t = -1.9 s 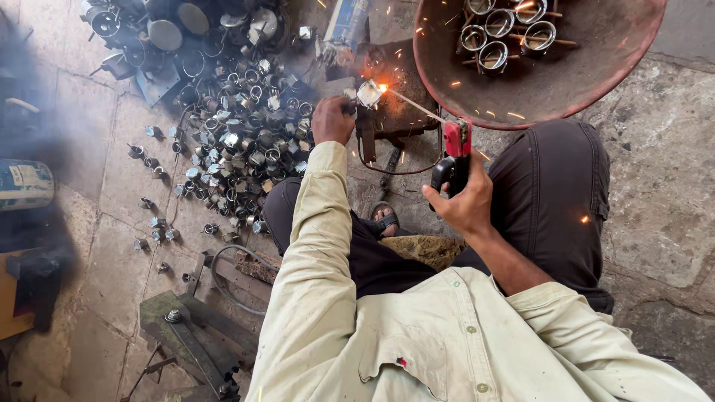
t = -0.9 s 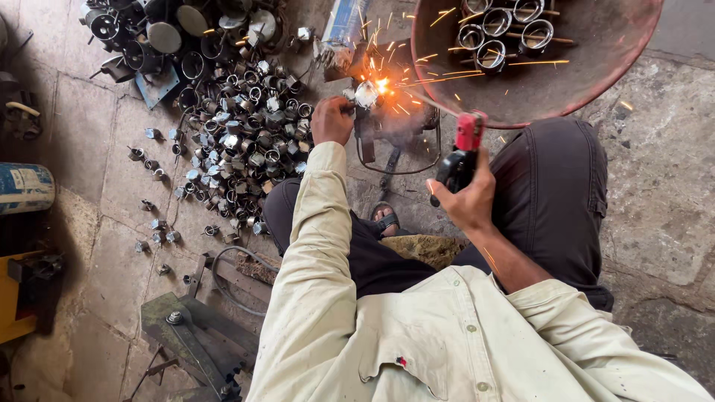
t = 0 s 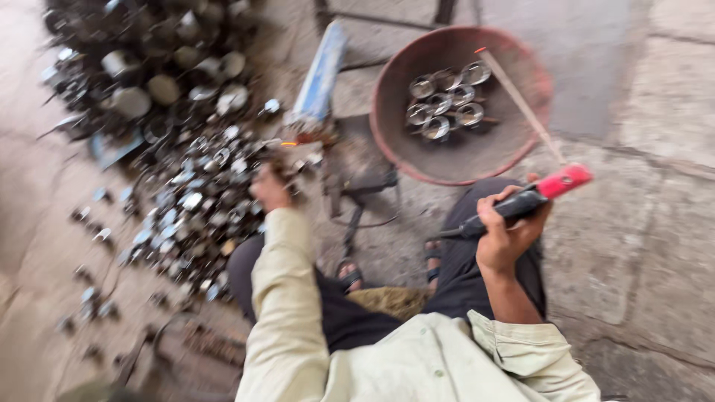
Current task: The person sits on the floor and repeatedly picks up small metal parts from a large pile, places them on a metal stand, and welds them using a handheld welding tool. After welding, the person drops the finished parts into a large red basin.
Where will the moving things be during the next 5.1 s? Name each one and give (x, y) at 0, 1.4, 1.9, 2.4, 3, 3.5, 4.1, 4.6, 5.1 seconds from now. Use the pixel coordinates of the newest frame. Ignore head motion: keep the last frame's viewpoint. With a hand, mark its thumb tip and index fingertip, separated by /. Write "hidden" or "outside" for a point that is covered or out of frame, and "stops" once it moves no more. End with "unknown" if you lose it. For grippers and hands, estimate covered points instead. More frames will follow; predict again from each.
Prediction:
red and black welding electrode holder: (530, 198) (547, 192) (456, 202) (425, 209) (417, 209) (417, 206) (420, 208) (417, 204) (411, 206)
small metal cap with rod: (268, 148) (294, 133) stops
small metal cap with rod: (436, 127) (350, 146) (342, 161) (345, 159) (347, 158) (347, 154) stops
left hand: (267, 162)/(276, 158) (342, 144)/(340, 143) (335, 166)/(334, 159) stops
right hand: (488, 208)/(533, 178) (510, 201)/(548, 171) (420, 223)/(449, 199) (403, 233)/(424, 208) (397, 234)/(421, 195) (399, 232)/(421, 194) (399, 232)/(421, 196) (397, 231)/(421, 191) (395, 232)/(415, 191)

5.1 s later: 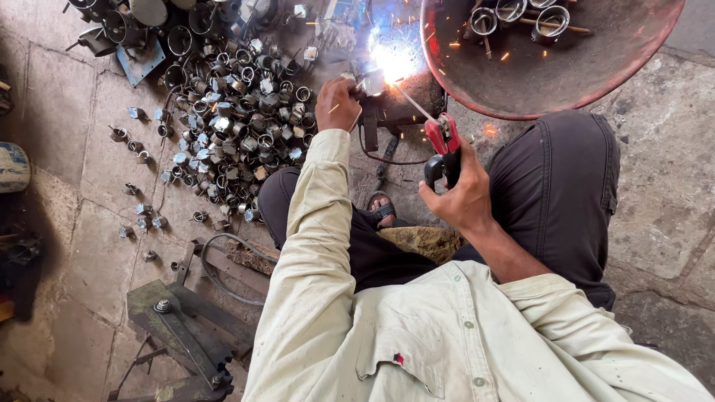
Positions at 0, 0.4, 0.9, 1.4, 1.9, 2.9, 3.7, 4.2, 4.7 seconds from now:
red and black welding electrode holder: (445, 151) (450, 151) (447, 150) (446, 151) (452, 150) (448, 151) (453, 152) (447, 153) (466, 150)
right hand: (423, 180)/(451, 132) (425, 181)/(459, 131) (423, 180)/(455, 130) (422, 181)/(452, 134) (424, 180)/(458, 134) (422, 181)/(453, 136) (424, 180)/(459, 134) (421, 182)/(454, 136) (431, 175)/(464, 147)

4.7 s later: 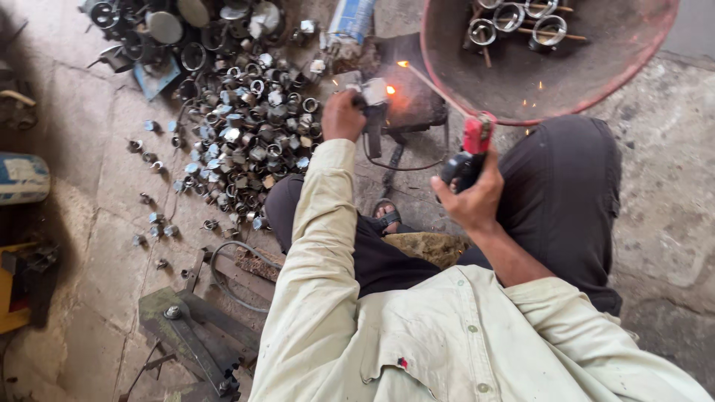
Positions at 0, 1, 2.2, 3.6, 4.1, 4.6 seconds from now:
red and black welding electrode holder: (470, 153) (597, 146) (495, 149) (456, 149) stops
small metal cap with rod: (481, 32) (497, 31) (384, 94) stops
left hand: (357, 106)/(359, 99) (483, 70)/(497, 61) (365, 101)/(363, 99) (359, 104)/(366, 98) stops
right hand: (436, 177)/(469, 150) (530, 153)/(602, 127) (453, 170)/(492, 146) (430, 180)/(462, 138) stops

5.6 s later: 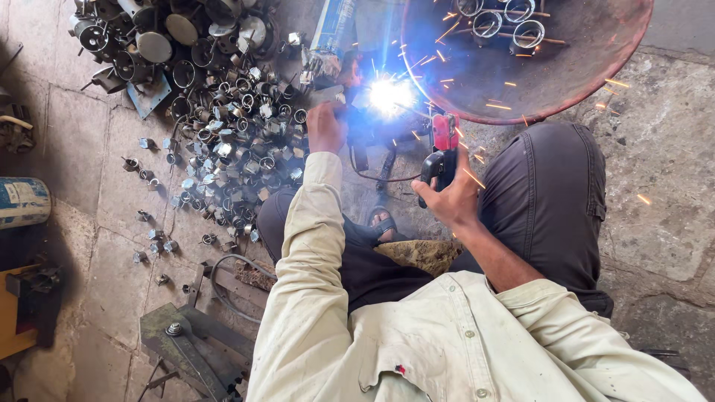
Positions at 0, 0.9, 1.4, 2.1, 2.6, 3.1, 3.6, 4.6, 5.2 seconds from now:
red and black welding electrode holder: (442, 152) (456, 152) (490, 153) (559, 158) (548, 155) (491, 148) (498, 155) (428, 161) (425, 161)
small metal cap with rod: (365, 100) (365, 101) (266, 95) hidden hidden hidden hidden hidden hidden
small metal cap with rod: (527, 37) (527, 37) (527, 37) (523, 30) (482, 36) (341, 114) (345, 119) (351, 112) (354, 110)
left hand: (343, 110)/(344, 109) (349, 118)/(346, 112) (265, 118)/(259, 116) (508, 57)/(534, 37) (463, 39)/(462, 26) (330, 114)/(327, 114) (337, 123)/(336, 116) stops
right hand: (416, 181)/(440, 149) (420, 175)/(454, 150) (445, 173)/(490, 147) (495, 163)/(565, 138) (488, 164)/(550, 139) (442, 167)/(492, 141) (452, 172)/(497, 150) (403, 189)/(430, 153) (404, 189)/(430, 147)

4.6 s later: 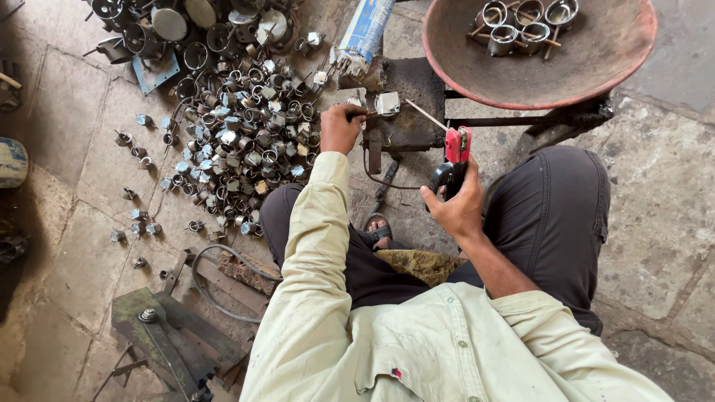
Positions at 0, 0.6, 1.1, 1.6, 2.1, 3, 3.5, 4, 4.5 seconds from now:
red and black welding electrode holder: (454, 163) (452, 162) (452, 160) (456, 160) (457, 160) (456, 162) (466, 163) (487, 171) (578, 185)
small metal cap with rod: (387, 104) (389, 102) (387, 101) (386, 101) (387, 100) (388, 102) (387, 104) (342, 87) hidden
left hand: (363, 116)/(364, 108) (361, 118)/(365, 112) (360, 118)/(367, 114) (359, 118)/(365, 114) (361, 117)/(366, 113) (360, 117)/(366, 112) (360, 117)/(364, 112) (322, 116)/(326, 103) (436, 82)/(451, 64)
right hand: (424, 188)/(457, 155) (426, 187)/(458, 149) (426, 185)/(455, 150) (428, 184)/(454, 155) (428, 184)/(452, 163) (427, 187)/(452, 161) (433, 184)/(460, 164) (447, 186)/(488, 163) (517, 182)/(590, 165)

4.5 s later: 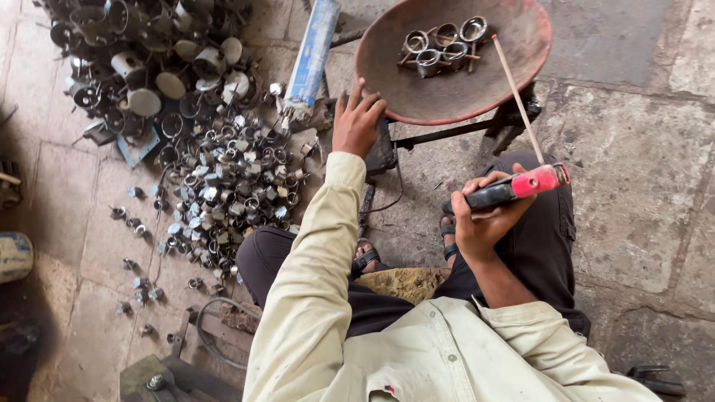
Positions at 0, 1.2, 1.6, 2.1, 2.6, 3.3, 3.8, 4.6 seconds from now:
red and black welding electrode holder: (512, 189) (553, 191) (539, 191) (488, 189) (420, 187) (409, 189) (405, 190) (402, 188)
large red basin: (454, 56) (475, 77) stops
small metal cap with rod: (428, 63) (435, 108) (435, 113) (341, 134) (340, 145) stops
left hand: (375, 113)/(385, 95) (425, 109)/(443, 90) (419, 112)/(442, 96) (331, 141)/(331, 134) (331, 151)/(331, 143) (322, 148)/(322, 141) (330, 150)/(329, 144) (330, 150)/(330, 144)
right hand: (458, 194)/(518, 168) (492, 194)/(558, 173) (481, 197)/(542, 174) (441, 203)/(489, 171) (391, 212)/(418, 189) (384, 215)/(411, 185) (383, 216)/(406, 182) (383, 215)/(405, 179)

